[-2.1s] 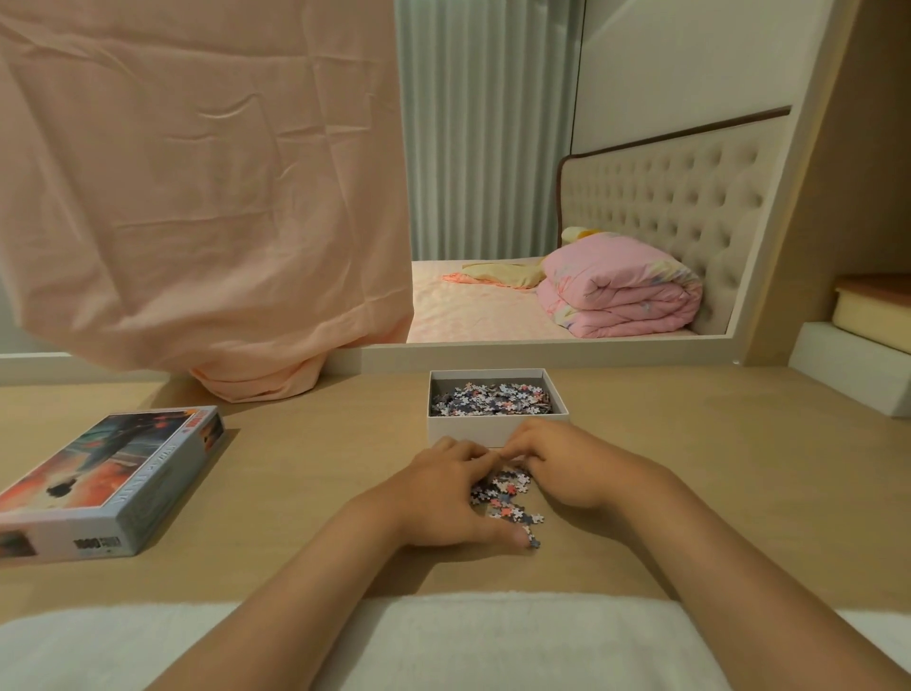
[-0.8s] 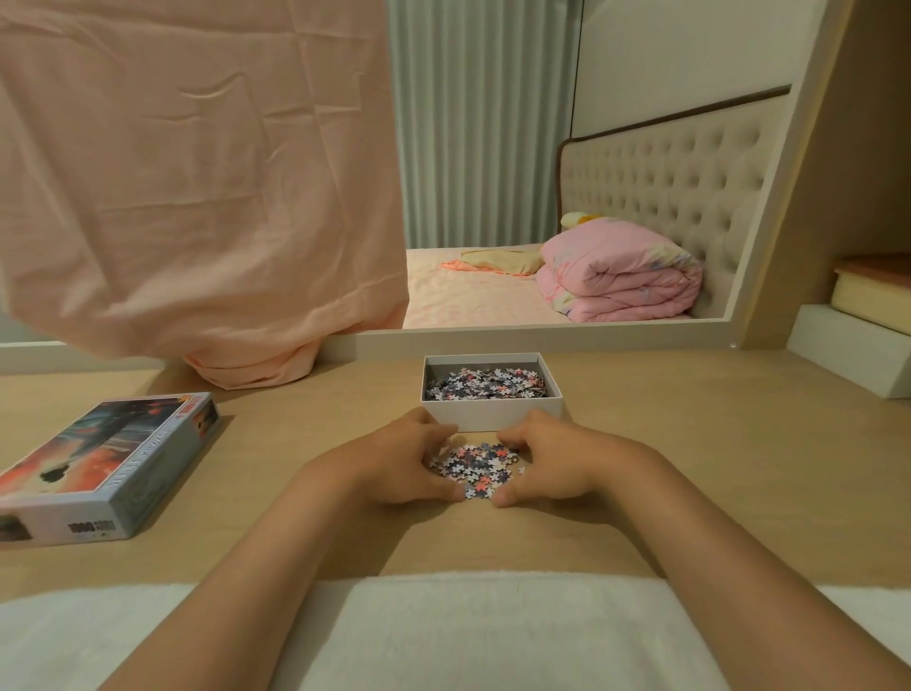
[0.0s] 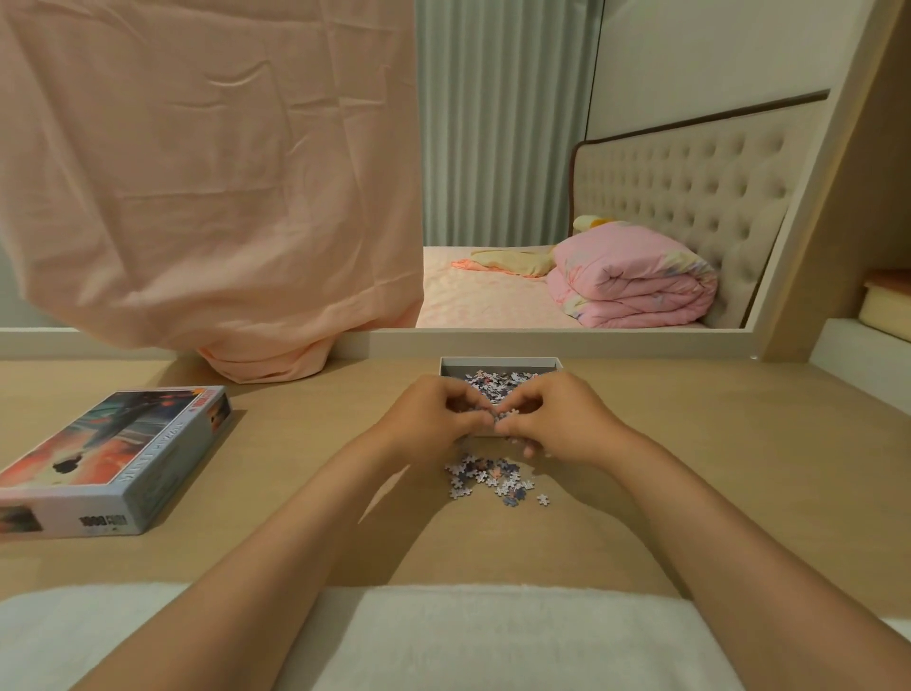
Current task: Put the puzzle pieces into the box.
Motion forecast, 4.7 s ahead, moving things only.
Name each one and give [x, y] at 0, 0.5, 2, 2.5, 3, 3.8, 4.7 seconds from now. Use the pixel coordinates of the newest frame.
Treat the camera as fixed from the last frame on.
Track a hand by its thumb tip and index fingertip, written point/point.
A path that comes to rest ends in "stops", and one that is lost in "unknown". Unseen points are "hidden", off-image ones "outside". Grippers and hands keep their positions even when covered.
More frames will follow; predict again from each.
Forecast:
loose jigsaw puzzle pieces: [492, 416] [492, 388] [485, 474] [488, 471] [482, 455] [497, 386] [495, 471]
left hand: [492, 420]/[491, 418] [483, 361]/[483, 378] [466, 482]/[479, 453] [484, 488]/[481, 455] [493, 469]/[484, 454] [482, 375]/[490, 364] [482, 472]/[485, 449]
right hand: [498, 428]/[498, 420] [511, 372]/[499, 385] [499, 487]/[498, 460] [505, 489]/[515, 482] [487, 471]/[488, 465] [518, 385]/[508, 361] [513, 483]/[497, 452]

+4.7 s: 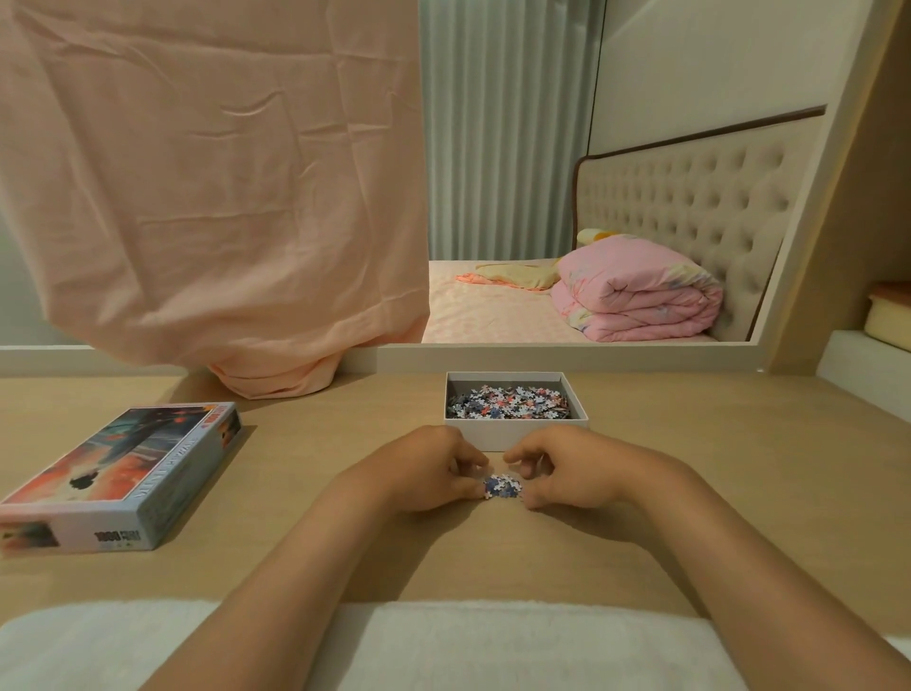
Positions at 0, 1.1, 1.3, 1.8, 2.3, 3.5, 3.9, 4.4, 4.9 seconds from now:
loose jigsaw puzzle pieces: [501, 486] [491, 482] [489, 471] [503, 398] [491, 486] [490, 485] [490, 488] [509, 404] [499, 415]
left hand: [488, 488]/[491, 464] [489, 495]/[488, 474] [485, 487]/[487, 471] [493, 395]/[499, 384] [490, 496]/[486, 472] [480, 487]/[479, 479] [477, 393]/[473, 390] [475, 397]/[478, 378] [501, 431]/[502, 412]
right hand: [520, 499]/[503, 467] [499, 498]/[498, 484] [500, 493]/[499, 483] [516, 387]/[503, 385] [501, 492]/[501, 478] [510, 391]/[505, 391] [490, 493]/[483, 481] [533, 398]/[525, 399] [504, 434]/[494, 407]

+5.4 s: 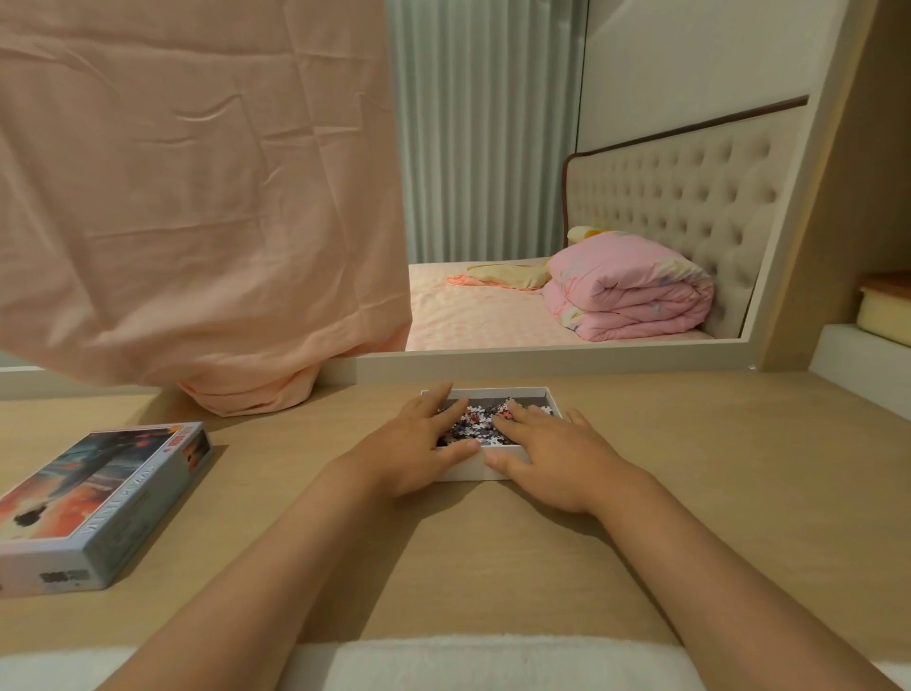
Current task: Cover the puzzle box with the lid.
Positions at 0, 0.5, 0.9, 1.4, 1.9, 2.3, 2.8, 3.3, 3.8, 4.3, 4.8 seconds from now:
loose jigsaw puzzle pieces: [484, 423] [513, 420] [513, 420] [513, 420] [513, 420] hidden hidden hidden hidden hidden hidden
white puzzle box base: [491, 436] [482, 457] [482, 457] [482, 457] [482, 457] [482, 457] [482, 457] [482, 457] [482, 457] hidden hidden
illustrated puzzle box lid: [91, 502] [91, 502] [94, 499] [247, 460] [395, 371] [493, 396] [494, 404] [489, 414] [492, 422] [492, 440] [491, 438]
left hand: [476, 441]/[467, 393] [313, 425]/[292, 373] [176, 486]/[149, 443] [218, 506]/[194, 419] [369, 415]/[347, 358] [471, 417]/[451, 379] [452, 461]/[450, 384] [462, 380]/[450, 351] [479, 396]/[463, 377] [477, 418]/[463, 387] [467, 442]/[429, 389]
right hand: [488, 448]/[491, 409] [341, 437]/[347, 399] [209, 478]/[234, 419] [262, 438]/[275, 425] [414, 400]/[438, 328] [517, 418]/[529, 369] [526, 465]/[529, 383] [517, 401]/[526, 354] [500, 404]/[506, 385] [499, 423]/[514, 384] [522, 455]/[528, 407]

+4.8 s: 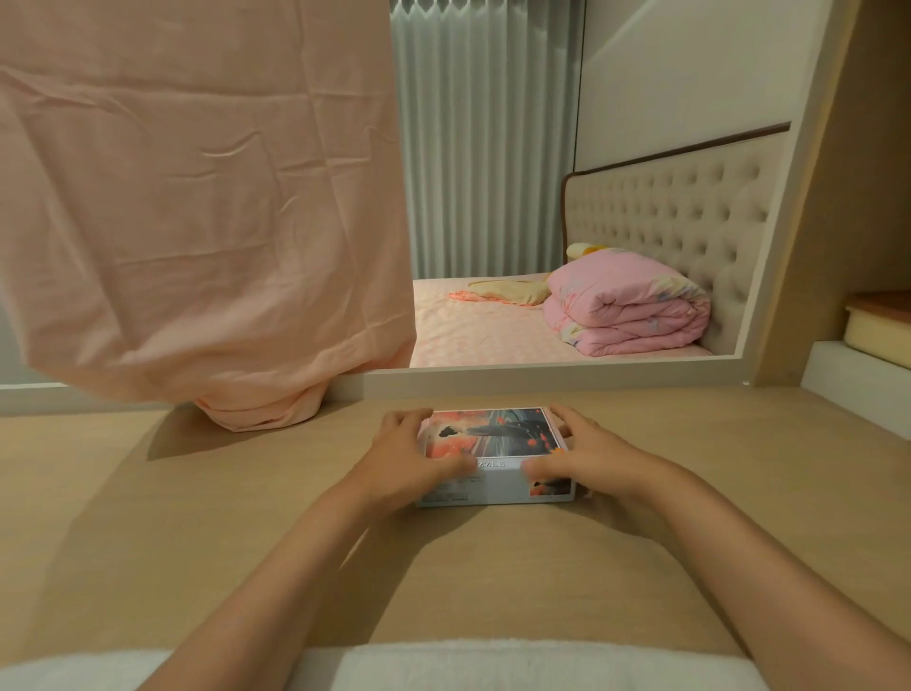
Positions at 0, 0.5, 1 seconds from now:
illustrated puzzle box lid: [494, 452] [480, 411] [481, 398]
left hand: [472, 456]/[434, 405] [451, 435]/[438, 412] [463, 419]/[447, 390]
right hand: [524, 468]/[529, 422] [516, 440]/[510, 401] [506, 417]/[511, 376]

